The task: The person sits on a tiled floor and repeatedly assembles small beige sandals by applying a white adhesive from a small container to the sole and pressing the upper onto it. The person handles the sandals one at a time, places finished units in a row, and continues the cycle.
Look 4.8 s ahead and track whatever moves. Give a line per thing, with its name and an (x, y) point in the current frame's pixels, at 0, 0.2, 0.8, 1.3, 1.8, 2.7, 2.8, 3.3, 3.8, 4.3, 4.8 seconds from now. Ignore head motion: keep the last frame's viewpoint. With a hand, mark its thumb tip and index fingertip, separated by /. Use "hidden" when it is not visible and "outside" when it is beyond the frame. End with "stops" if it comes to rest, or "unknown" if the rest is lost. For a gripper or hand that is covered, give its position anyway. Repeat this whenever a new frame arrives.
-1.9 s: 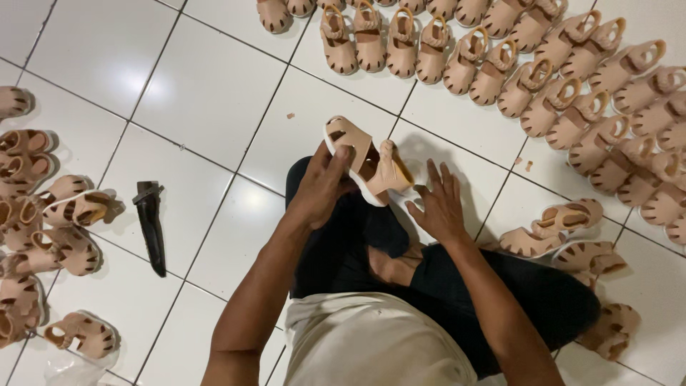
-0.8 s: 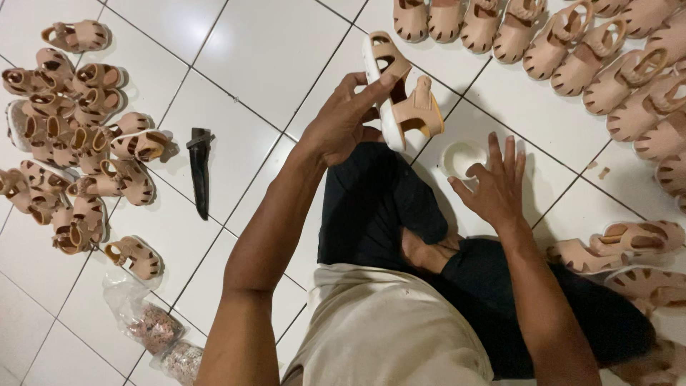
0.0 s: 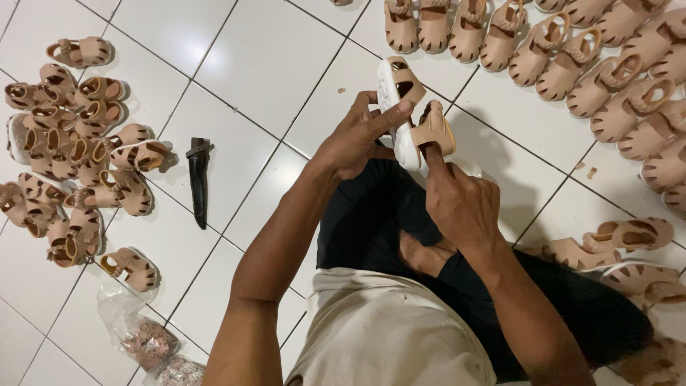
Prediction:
beige sandal: (414, 115) (415, 118) (404, 121) (397, 119) (415, 124) (415, 130) (424, 144) (417, 150) (394, 139) (358, 54) (367, 27)
left hand: (404, 107)/(390, 98) (407, 112)/(389, 102) (393, 112)/(378, 107) (385, 104)/(382, 108) (412, 116)/(397, 107) (412, 135)/(396, 108) (428, 156)/(410, 116) (414, 139)/(417, 104) (383, 118)/(379, 110) (365, 90)/(322, 67) (384, 55)/(342, 16)
right hand: (436, 168)/(430, 142) (433, 170)/(432, 148) (455, 192)/(454, 167) (433, 182)/(453, 174) (450, 189)/(439, 161) (472, 177)/(487, 150) (473, 159)/(515, 119) (425, 159)/(428, 95) (398, 127)/(381, 73) (419, 100)/(439, 39) (516, 201)/(572, 173)

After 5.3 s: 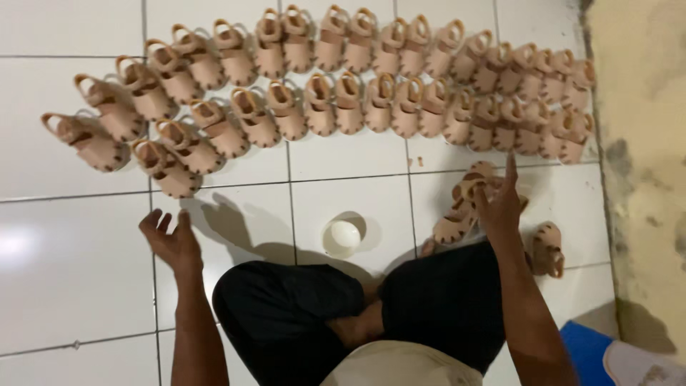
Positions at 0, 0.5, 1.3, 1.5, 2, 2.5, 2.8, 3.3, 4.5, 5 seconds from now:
beige sandal: (474, 182) (473, 180) (362, 225) (346, 228) (338, 244) (302, 258) (290, 260) (317, 272) (319, 282) (318, 287)
left hand: (183, 195)/(149, 191) (279, 218)/(273, 209) (361, 240)/(345, 201) (347, 240)/(319, 197) (354, 267)/(329, 221) (309, 273)/(292, 245) (296, 278)/(279, 248) (328, 297)/(309, 252) (331, 311)/(315, 265) (327, 320)/(293, 258)
right hand: (471, 176)/(514, 141) (467, 191)/(466, 146) (401, 198)/(403, 154) (378, 225)/(401, 177) (343, 242)/(343, 213) (329, 265)/(327, 228) (327, 258)/(338, 238) (353, 256)/(323, 255) (345, 257)/(318, 270) (343, 260)/(335, 229)

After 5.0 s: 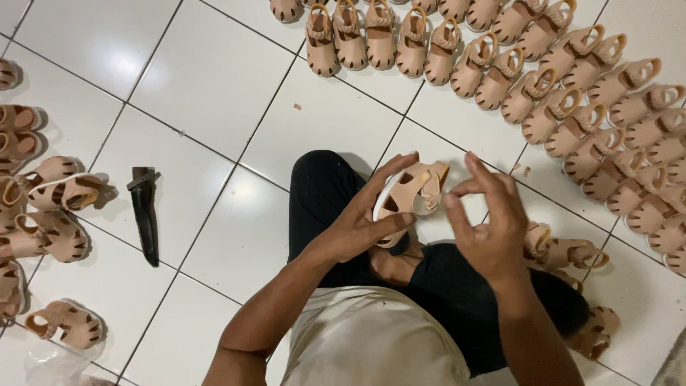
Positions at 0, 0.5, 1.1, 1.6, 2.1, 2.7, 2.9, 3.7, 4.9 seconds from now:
beige sandal: (409, 199) (412, 192) (408, 190) (368, 156) (339, 129) (344, 103) (356, 110) (360, 132) (345, 133)
left hand: (410, 222)/(412, 158) (408, 185)/(407, 152) (396, 214)/(379, 148) (360, 153)/(348, 139) (325, 118)/(330, 118) (334, 98)/(322, 97) (349, 106)/(332, 102) (363, 137)/(336, 118) (339, 135)/(325, 120)
right hand: (446, 189)/(467, 153) (451, 183)/(487, 143) (432, 203)/(434, 157) (410, 212)/(436, 172) (393, 178)/(408, 165) (414, 192)/(415, 173) (415, 190)/(396, 166) (391, 185)/(388, 172) (407, 188)/(414, 187)

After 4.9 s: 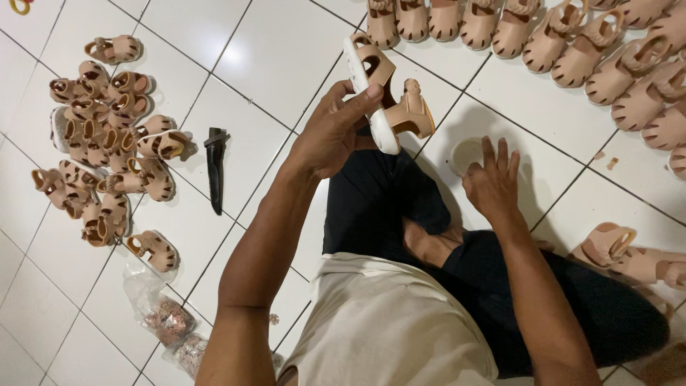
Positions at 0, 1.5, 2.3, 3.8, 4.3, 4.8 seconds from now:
beige sandal: (386, 94) (412, 158) (395, 156) outside stops
beige sandal: (605, 246) (605, 246) (605, 246) (605, 246) (605, 246) (608, 261)
left hand: (374, 91)/(371, 85) (424, 177)/(408, 126) (372, 131)/(380, 120) outside (482, 86)/(475, 46) (606, 258)/(675, 259)
right hand: (460, 170)/(469, 170) (440, 144)/(479, 94) (386, 139)/(376, 83) (521, 208)/(595, 172) outside outside

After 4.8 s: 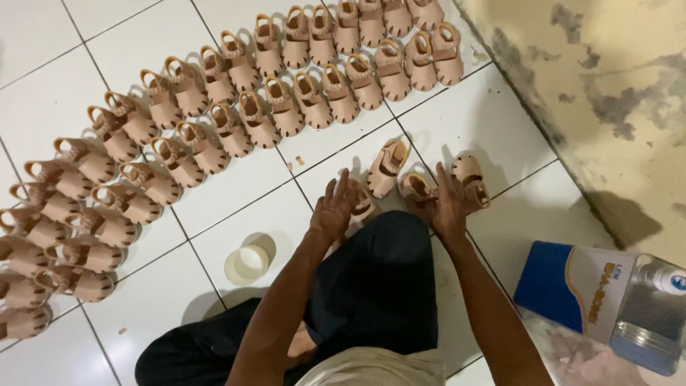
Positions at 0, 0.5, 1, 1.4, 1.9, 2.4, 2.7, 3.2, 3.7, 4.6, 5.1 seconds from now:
beige sandal: (359, 202) (366, 175) (344, 193) (210, 303) (177, 329) (140, 333) (150, 336) (171, 326) (178, 339) (199, 324) (197, 346)
beige sandal: (387, 166) (392, 166) (365, 162) (194, 248) (171, 282) (174, 266) stops
beige sandal: (418, 193) (422, 199) (419, 191) (350, 161) (241, 208) (231, 206) stops
beige sandal: (469, 182) (464, 178) (450, 174) (374, 128) (254, 171) (273, 183) stops
left hand: (352, 206)/(365, 167) (378, 180)/(405, 153) (354, 185)/(367, 156) (211, 289)/(181, 266) (186, 315)/(152, 278) (135, 354)/(123, 351) (153, 374)/(148, 367) (199, 346)/(185, 338) (180, 350)/(200, 340) (213, 350)/(202, 338) (220, 370)/(201, 352)
right hand: (429, 183)/(439, 143) (431, 189)/(484, 152) (419, 181)/(444, 131) (351, 150)/(357, 95) (213, 201)/(183, 146) (156, 319)/(113, 285) (129, 329)/(73, 330) (150, 312)/(110, 273) (172, 332)/(145, 272) (229, 290)/(226, 255) (244, 290)/(255, 265)

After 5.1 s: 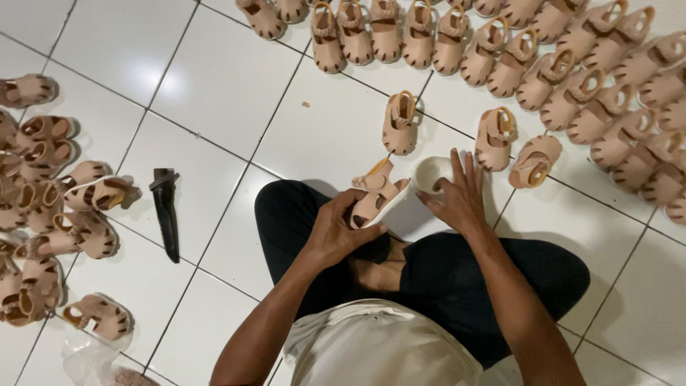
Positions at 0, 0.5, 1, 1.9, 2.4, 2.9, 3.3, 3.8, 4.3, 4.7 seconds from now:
beige sandal: (377, 195) (407, 220) (410, 221) (410, 228) (407, 247) (393, 226) (394, 207) (398, 184) (352, 173) (348, 150)
left hand: (384, 231)/(375, 202) (405, 262)/(403, 224) (410, 265)/(418, 211) (404, 268)/(413, 217) (393, 290)/(395, 250) (382, 265)/(374, 197) (373, 238)/(371, 187) (347, 165)/(362, 164) (324, 140)/(349, 139) (313, 117)/(338, 111)
right hand: (412, 194)/(431, 187) (416, 196)/(450, 136) (442, 222)/(423, 212) (456, 212)/(418, 207) (427, 224)/(420, 173) (435, 222)/(448, 184) (450, 187)/(442, 157) (423, 200)/(464, 154) (412, 193)/(427, 170) (409, 190)/(424, 181)

